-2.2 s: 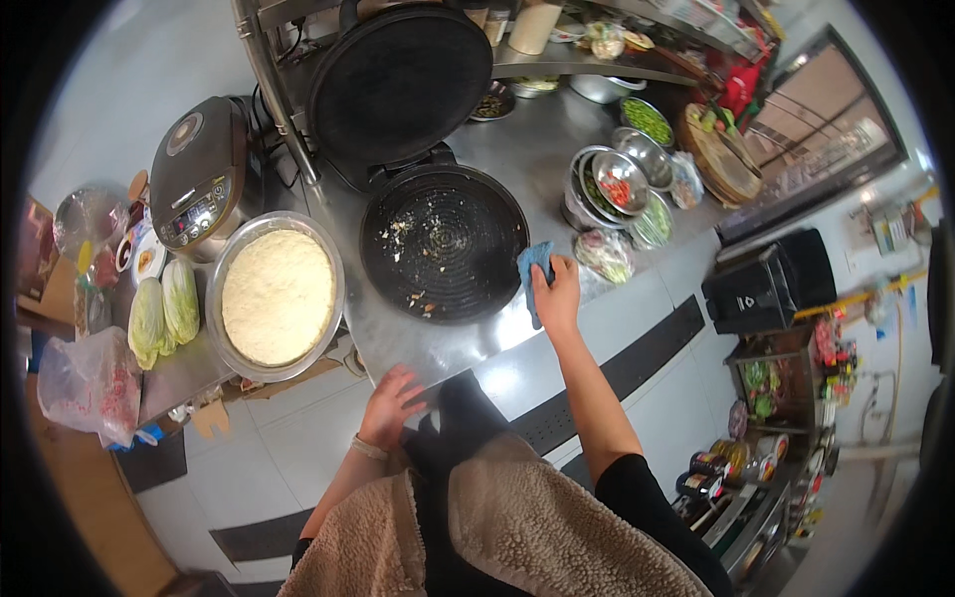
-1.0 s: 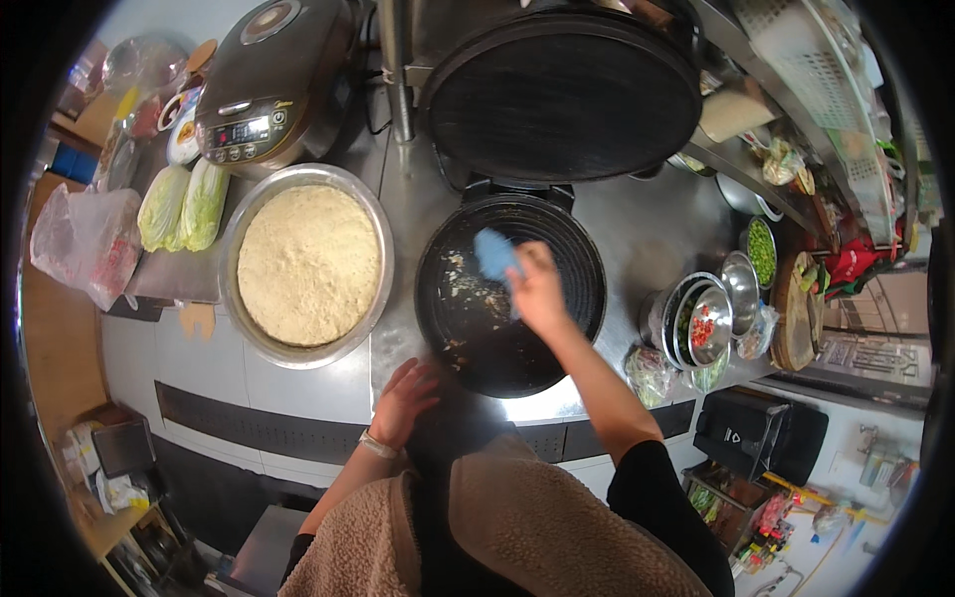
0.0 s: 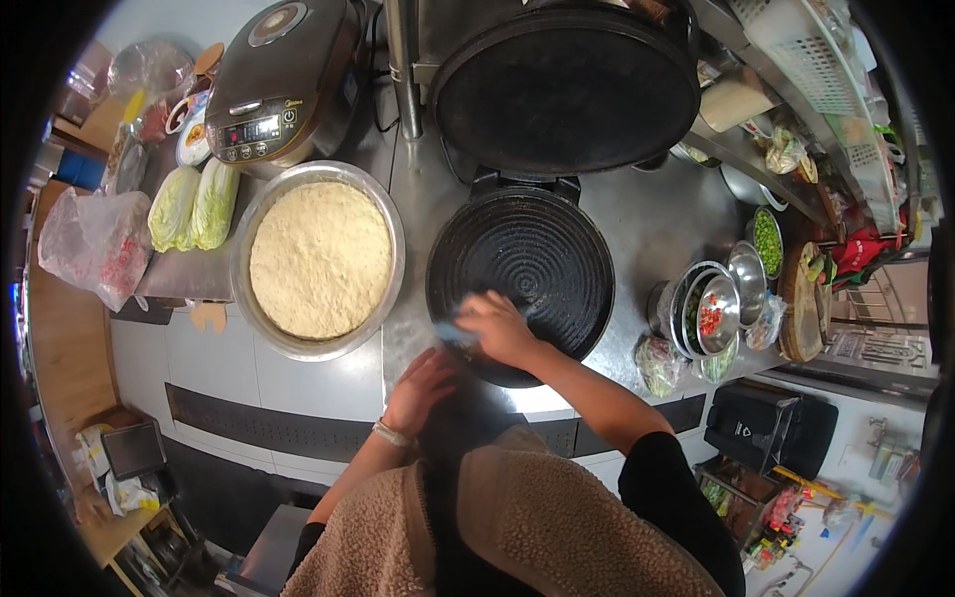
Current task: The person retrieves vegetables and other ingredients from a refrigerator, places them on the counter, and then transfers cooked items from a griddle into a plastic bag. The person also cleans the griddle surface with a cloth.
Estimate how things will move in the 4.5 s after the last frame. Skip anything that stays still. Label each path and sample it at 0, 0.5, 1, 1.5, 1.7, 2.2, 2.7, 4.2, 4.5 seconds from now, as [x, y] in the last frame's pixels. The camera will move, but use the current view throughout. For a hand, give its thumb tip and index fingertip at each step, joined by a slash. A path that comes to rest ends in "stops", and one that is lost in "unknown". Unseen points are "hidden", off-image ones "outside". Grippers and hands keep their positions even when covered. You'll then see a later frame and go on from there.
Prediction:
blue cleaning cloth: [455, 331] [473, 311] [501, 316] [568, 250] [507, 299] [446, 303] [454, 336] [564, 331] [509, 361]
right hand: [484, 321]/[460, 317] [506, 309]/[486, 299] [533, 322]/[512, 304] [571, 277]/[573, 253] [532, 313]/[521, 301] [478, 308]/[454, 302] [480, 337]/[464, 337] [579, 347]/[569, 332] [520, 381]/[513, 361]

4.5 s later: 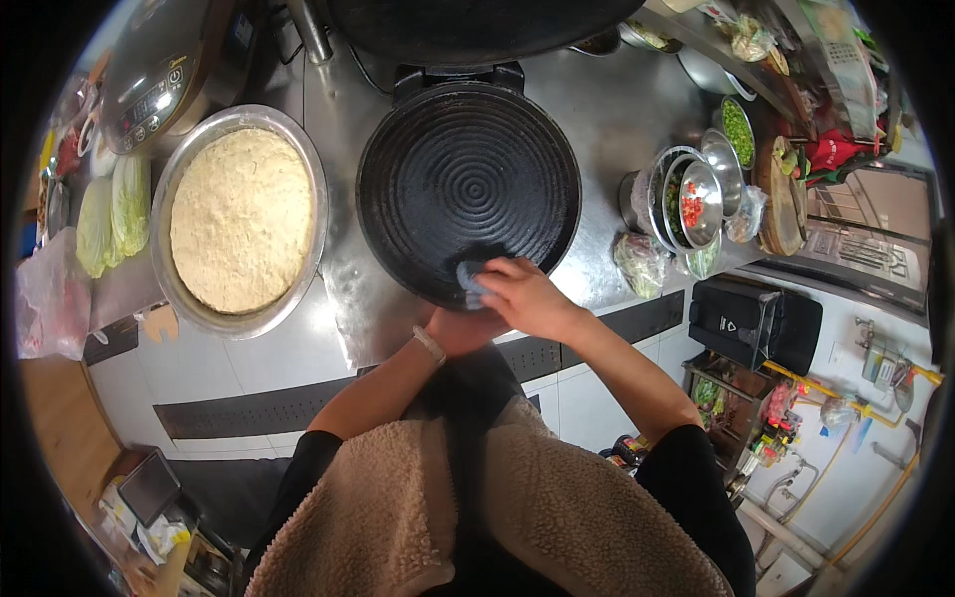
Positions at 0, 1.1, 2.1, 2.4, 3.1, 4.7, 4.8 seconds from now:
blue cleaning cloth: [473, 282] [490, 289] [531, 275] [514, 283] [473, 265] [605, 280] [617, 301]
round black griddle lid: [477, 18] [477, 18] [477, 18] [477, 18] [477, 18] [477, 18] outside
left hand: [495, 297]/[514, 286] [486, 293]/[513, 293] [498, 307]/[514, 268] [489, 302]/[509, 267] [393, 335]/[414, 303] outside unknown
right hand: [489, 303]/[478, 282] [482, 289]/[513, 256] [535, 279]/[559, 254] [507, 293]/[526, 262] [466, 286]/[481, 259] [596, 296]/[605, 268] [610, 308]/[617, 282]

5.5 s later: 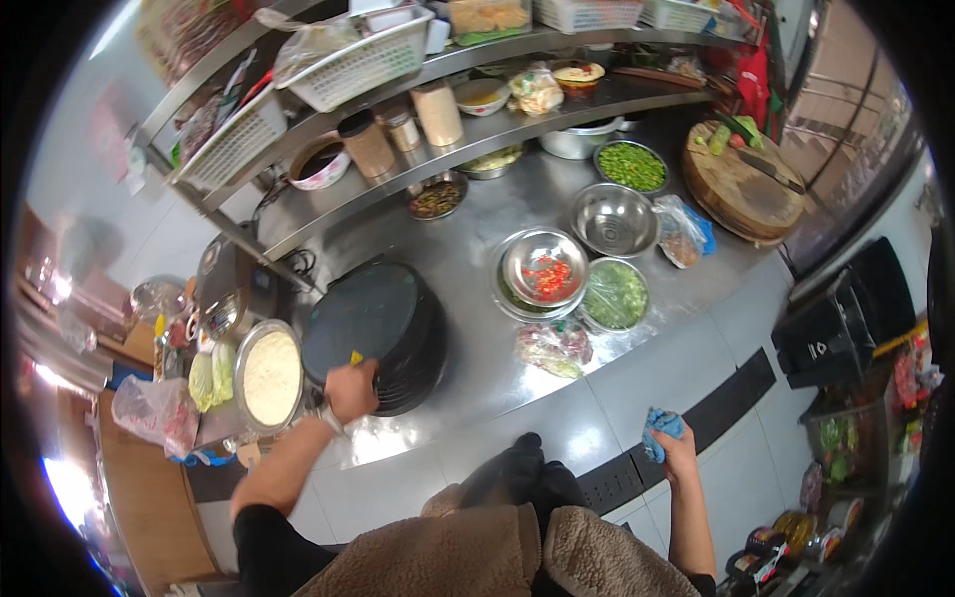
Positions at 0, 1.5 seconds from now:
blue cleaning cloth: [661, 430] [914, 344]
left hand: [364, 380]/[369, 366] [800, 335]/[793, 334]
right hand: [653, 432]/[659, 419] [918, 349]/[916, 340]

